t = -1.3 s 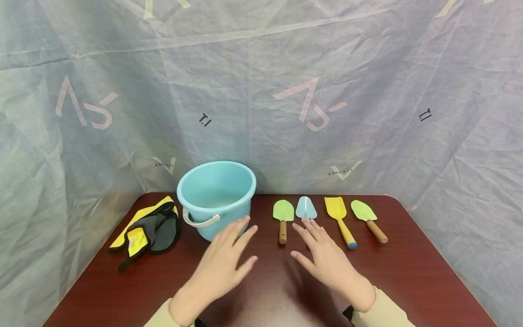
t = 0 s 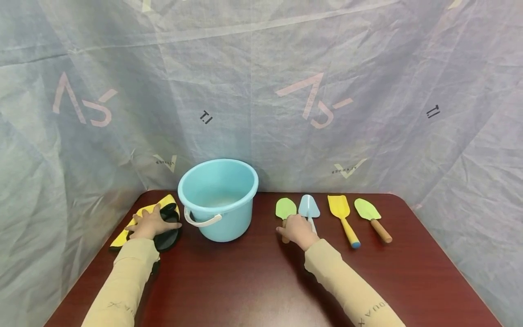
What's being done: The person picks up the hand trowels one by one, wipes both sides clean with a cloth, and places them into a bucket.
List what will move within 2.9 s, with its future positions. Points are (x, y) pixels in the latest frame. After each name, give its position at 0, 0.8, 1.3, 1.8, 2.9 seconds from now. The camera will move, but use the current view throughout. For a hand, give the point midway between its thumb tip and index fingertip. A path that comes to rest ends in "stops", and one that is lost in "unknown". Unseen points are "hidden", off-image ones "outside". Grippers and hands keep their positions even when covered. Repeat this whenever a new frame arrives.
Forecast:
yellow and black cloth: (155, 225) (160, 222) (159, 223) (152, 211) (171, 166)
green trowel with wooden handle: (286, 215) (287, 217) (290, 215) (295, 211) (307, 189)
left hand: (168, 215) (158, 218) (154, 214) (149, 200) (164, 154)
right hand: (282, 234) (290, 234) (293, 227) (305, 224) (332, 203)

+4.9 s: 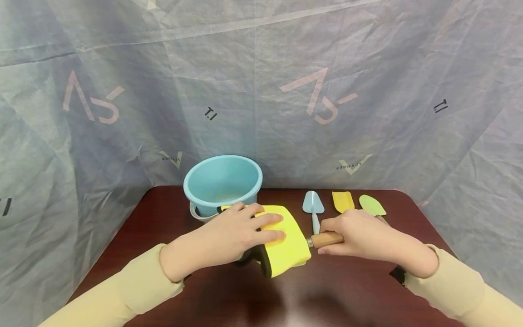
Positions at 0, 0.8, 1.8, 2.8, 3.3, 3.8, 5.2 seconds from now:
yellow and black cloth: (276, 241) (275, 242) (257, 244) (230, 237) (248, 223) (273, 230) (279, 242)
green trowel with wooden handle: (299, 245) (302, 245) (311, 245) (313, 245) (303, 243) (302, 246) (307, 246)
left hand: (267, 236) (269, 241) (249, 243) (217, 232) (236, 219) (261, 223) (272, 241)
right hand: (328, 250) (328, 250) (342, 252) (346, 254) (336, 250) (329, 249) (325, 253)

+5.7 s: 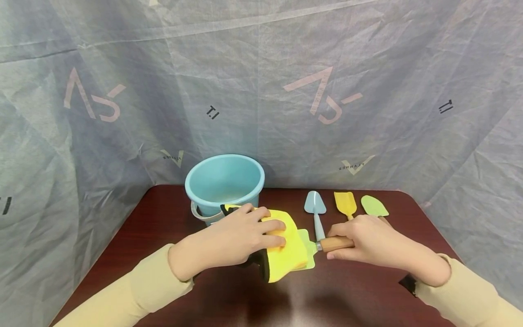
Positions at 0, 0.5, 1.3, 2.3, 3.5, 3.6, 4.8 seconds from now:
yellow and black cloth: (278, 244) (268, 245) (251, 248) (240, 237) (291, 240) (293, 243) (284, 246)
green trowel with wooden handle: (307, 248) (312, 247) (318, 247) (319, 248) (320, 247) (320, 248) (312, 251)
left hand: (270, 242) (259, 242) (242, 243) (229, 232) (284, 237) (285, 241) (280, 249)
right hand: (333, 254) (340, 253) (350, 255) (352, 257) (332, 256) stops

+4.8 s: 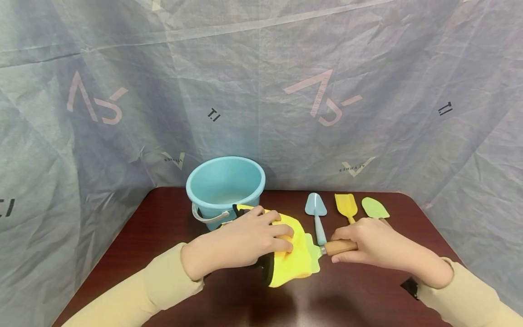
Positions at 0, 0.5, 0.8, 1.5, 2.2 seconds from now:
yellow and black cloth: (284, 247) (277, 247) (270, 247) (252, 249) (237, 249)
green trowel with wooden handle: (313, 252) (314, 250) (315, 249) (320, 251) (320, 239)
left hand: (280, 250) (270, 246) (263, 243) (248, 246) (228, 242)
right hand: (335, 257) (338, 256) (343, 256) (350, 258) (357, 251)

